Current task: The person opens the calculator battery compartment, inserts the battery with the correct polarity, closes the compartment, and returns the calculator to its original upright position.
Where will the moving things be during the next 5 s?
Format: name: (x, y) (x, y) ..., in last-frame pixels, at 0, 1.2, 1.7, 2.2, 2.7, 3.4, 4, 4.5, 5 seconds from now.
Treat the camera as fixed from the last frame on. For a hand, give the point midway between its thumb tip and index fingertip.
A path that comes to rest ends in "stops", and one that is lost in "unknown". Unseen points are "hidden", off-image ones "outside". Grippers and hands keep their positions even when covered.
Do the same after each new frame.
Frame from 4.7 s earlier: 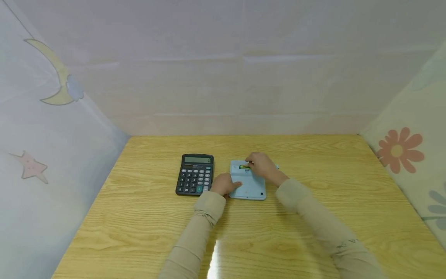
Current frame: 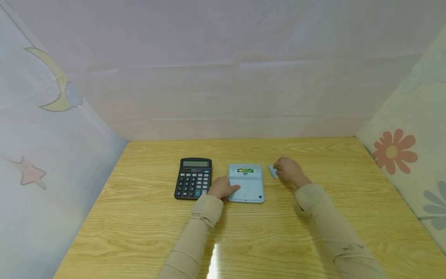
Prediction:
light blue battery cover: (272, 171) (273, 170) (272, 168) (267, 166) (260, 167) (248, 168) (245, 168) stops
right hand: (280, 171) (281, 170) (280, 168) (272, 167) (265, 167) (254, 170) (250, 170) (249, 171) (249, 174)

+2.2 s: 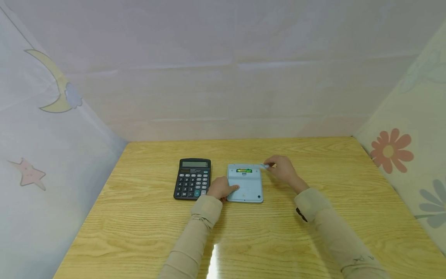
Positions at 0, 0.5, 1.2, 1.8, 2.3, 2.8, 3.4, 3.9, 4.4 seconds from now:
light blue battery cover: (266, 166) (258, 166) (247, 168) (243, 168) stops
right hand: (271, 167) (263, 167) (253, 169) (248, 170) (248, 171) (247, 174) (248, 173) (249, 173) (252, 170)

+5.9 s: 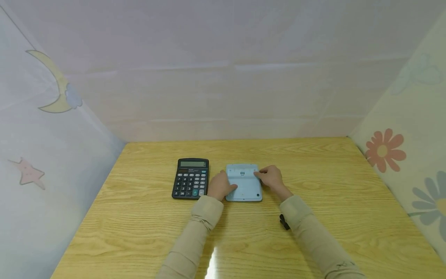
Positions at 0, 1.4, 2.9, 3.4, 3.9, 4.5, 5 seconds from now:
light blue calculator: (244, 183) (247, 181) (239, 176) stops
left hand: (235, 182) (245, 172) (241, 169) (240, 169) (239, 168) (240, 169) (244, 168)
right hand: (263, 173) (265, 166) (253, 161) (250, 164) (243, 169) (241, 170) (246, 169)

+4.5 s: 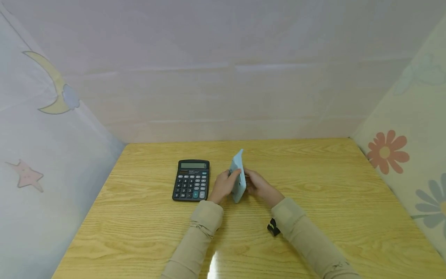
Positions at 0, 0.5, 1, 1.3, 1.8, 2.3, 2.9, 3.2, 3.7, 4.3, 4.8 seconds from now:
left hand: (241, 171) (246, 170) (247, 170) (244, 170) (239, 169) (237, 170) (234, 172) (234, 172) (233, 173) (230, 177) (230, 180)
right hand: (243, 172) (247, 171) (249, 171) (249, 172) (249, 174) (250, 178) (249, 180) (251, 179) (255, 178) (259, 177) (261, 177)

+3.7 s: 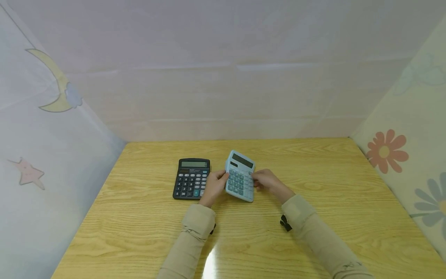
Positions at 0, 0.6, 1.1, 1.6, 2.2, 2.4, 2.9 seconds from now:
left hand: (233, 171) (230, 176) (231, 179) (228, 179) (232, 185) stops
right hand: (256, 177) (259, 176) (261, 176) (262, 175) (264, 176) stops

